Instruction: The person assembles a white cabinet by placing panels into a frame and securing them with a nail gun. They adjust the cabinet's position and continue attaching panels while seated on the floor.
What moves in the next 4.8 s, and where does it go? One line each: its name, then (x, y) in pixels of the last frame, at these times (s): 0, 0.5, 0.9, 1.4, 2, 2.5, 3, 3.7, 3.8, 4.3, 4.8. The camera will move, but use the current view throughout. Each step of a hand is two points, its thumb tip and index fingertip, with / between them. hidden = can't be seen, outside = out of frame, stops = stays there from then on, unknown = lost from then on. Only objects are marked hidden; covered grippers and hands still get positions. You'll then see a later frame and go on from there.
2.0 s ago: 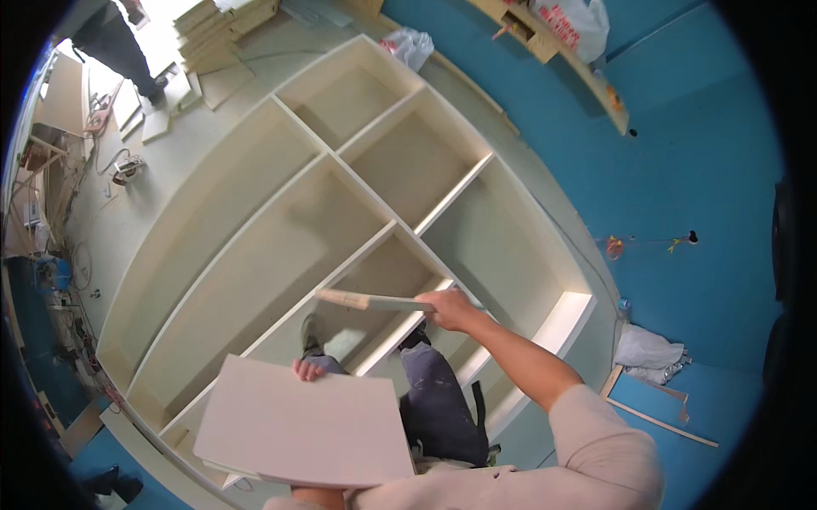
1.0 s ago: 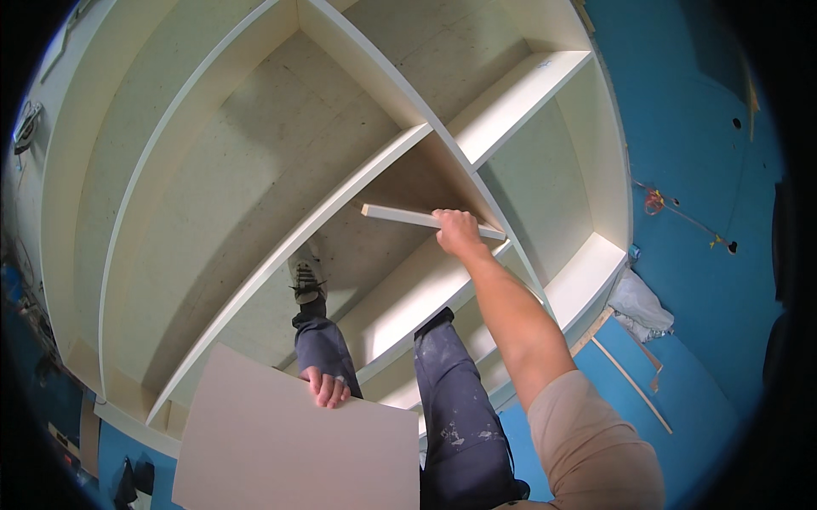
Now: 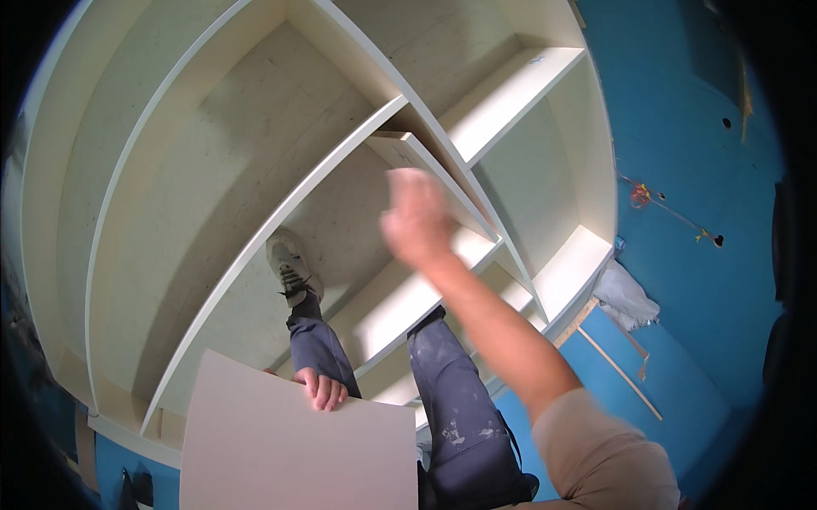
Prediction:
white rectangular panel: (296, 449) (304, 444) (327, 454) (310, 437) (310, 449) (254, 498) (150, 441) (132, 209) (150, 166) (249, 53) (271, 35)
white rectangular panel: hidden hidden hidden hidden hidden outside (241, 485) (252, 480) (252, 475) (128, 425) (149, 428)
left hand: (279, 376)/(309, 396) (270, 378)/(305, 401) (270, 381)/(316, 401) (270, 376)/(309, 400) (276, 371)/(315, 399) (259, 399)/(285, 414) (220, 442)/(226, 452) (244, 437)/(249, 440) (247, 427)/(254, 428) (121, 347)/(126, 330) (145, 353)/(150, 341)
right hand: (401, 207)/(397, 179) (321, 195)/(324, 198) (298, 188)/(285, 177) (386, 193)/(395, 164) (292, 215)/(285, 204) (321, 475)/(303, 409) (213, 410)/(245, 346) (208, 179)/(209, 164) (238, 158)/(241, 142) (340, 83)/(351, 73) (334, 69)/(359, 59)

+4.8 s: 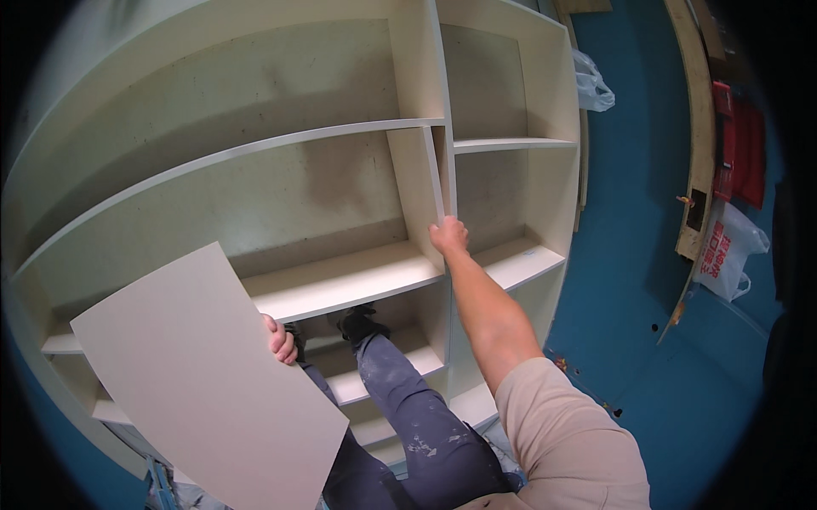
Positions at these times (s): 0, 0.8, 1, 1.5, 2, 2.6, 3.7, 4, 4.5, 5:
white rectangular panel: (211, 382) (229, 382) (242, 411) (169, 428) hidden hidden (36, 262) (47, 264) (38, 279) (40, 286)
left hand: (245, 328)/(270, 327) (259, 354)/(284, 345) (271, 356)/(291, 353) outside/(202, 489) (188, 492)/(192, 488) (160, 463)/(156, 458) (76, 382)/(81, 384) (69, 378)/(73, 380) stops
right hand: (430, 227)/(443, 227) (414, 183)/(418, 175) (385, 261)/(390, 249) (263, 466)/(255, 433) unknown

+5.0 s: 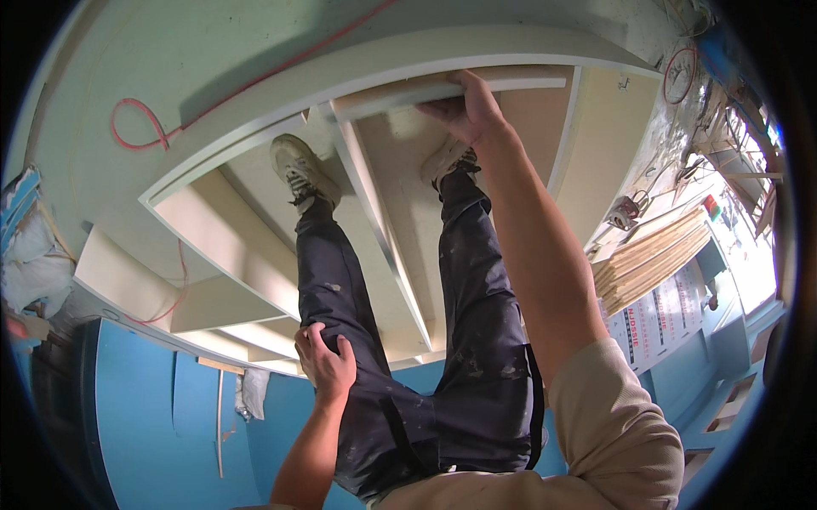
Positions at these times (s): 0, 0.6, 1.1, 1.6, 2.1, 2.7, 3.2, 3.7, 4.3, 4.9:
white rectangular panel: (440, 92) (437, 73) (437, 73) (437, 73) (437, 73) (437, 73) hidden hidden hidden hidden
long white shelf board: (557, 159) (557, 159) (557, 159) (522, 196) (539, 183) (488, 206) stops
left hand: (339, 338)/(321, 325) (341, 334)/(323, 321) (342, 335)/(326, 322) (331, 335)/(314, 325) (347, 331)/(330, 322) (300, 324)/(285, 313) (94, 293)/(96, 288) unknown
right hand: (451, 67)/(427, 70) (413, 77)/(404, 79) (554, 115)/(562, 104) (533, 119)/(532, 114) (529, 103)/(537, 97) (542, 254)/(544, 248) (532, 331)/(520, 327) (509, 336)/(503, 338) (515, 340)/(516, 338) outside/(319, 495)

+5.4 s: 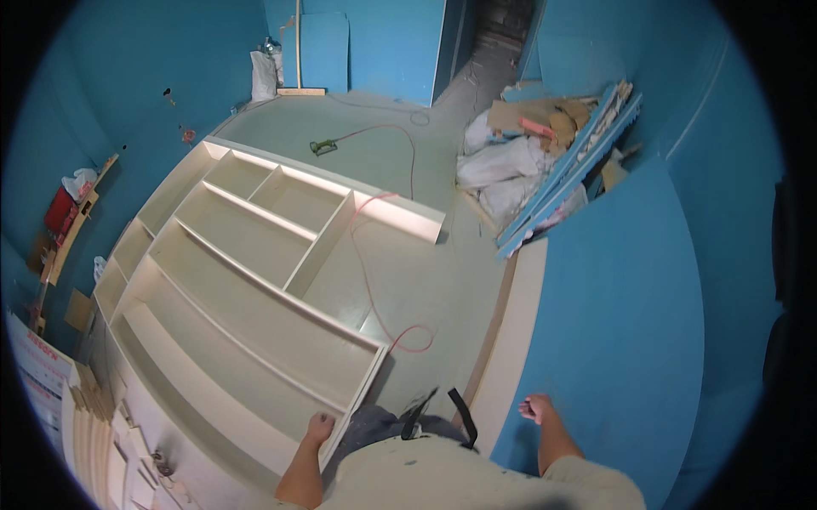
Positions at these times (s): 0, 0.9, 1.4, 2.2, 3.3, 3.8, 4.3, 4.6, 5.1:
green pneumatic nail gun: (324, 148) (324, 148) (324, 148) (324, 148) (324, 148) (324, 148) (333, 146) (336, 136) (327, 83)
red air hose: (360, 261) (360, 261) (360, 261) (360, 261) (360, 261) (360, 261) (360, 261) (414, 161) (405, 118)
left hand: (332, 420)/(329, 421) (421, 252)/(416, 259) (461, 201)/(458, 209) (396, 110)/(395, 117) (340, 98)/(341, 103) (385, 93)/(388, 99) (379, 94)/(383, 101) (381, 96)/(386, 102) (391, 108)/(392, 111)
right hand: (524, 398)/(521, 400) (574, 268)/(573, 270) (548, 152)/(549, 153) (444, 89)/(445, 90) (330, 82)/(332, 83) (321, 108)/(321, 110) (338, 147)/(336, 146) (339, 139)/(338, 140) (328, 89)/(328, 89)

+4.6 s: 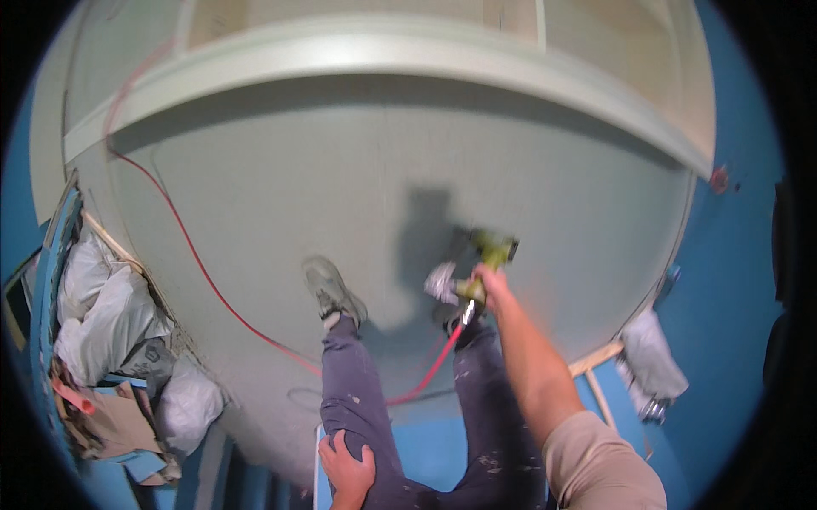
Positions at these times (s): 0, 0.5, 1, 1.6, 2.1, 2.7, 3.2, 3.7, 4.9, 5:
red air hose: (198, 261) (21, 319) hidden hidden hidden hidden hidden hidden hidden hidden
left hand: (366, 450)/(339, 434) (240, 424)/(245, 409) unknown

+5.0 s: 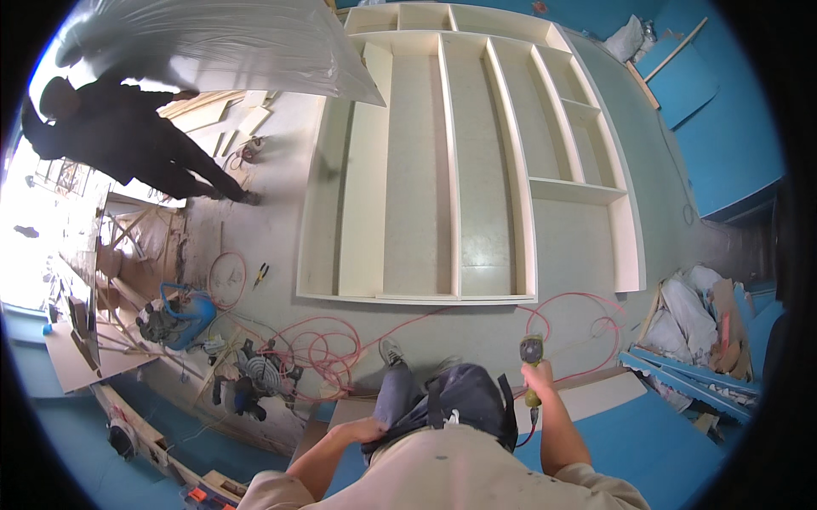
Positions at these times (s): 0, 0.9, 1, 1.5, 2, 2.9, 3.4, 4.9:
green pneumatic nail gun: (532, 357) (496, 320) (499, 320) (499, 309) (505, 298) (500, 302) (499, 299) (503, 309)
red air hose: (597, 301) (549, 309) (555, 315) (551, 307) (556, 304) (557, 310) (553, 305) (558, 300)
long white shelf board: (366, 172) (355, 175) (364, 177) (362, 189) (373, 161) (375, 165) (373, 159) (381, 171)
left hand: (387, 436)/(381, 436) (336, 288)/(325, 283) (346, 287)/(335, 283) (372, 286)/(358, 284) (380, 289)/(368, 291) (379, 289)/(368, 288) (379, 286)/(368, 285) (373, 291)/(364, 286)
right hand: (524, 369)/(524, 374) (489, 328)/(494, 324) (493, 329)/(498, 325) (493, 319)/(498, 316) (498, 311)/(503, 311) stops

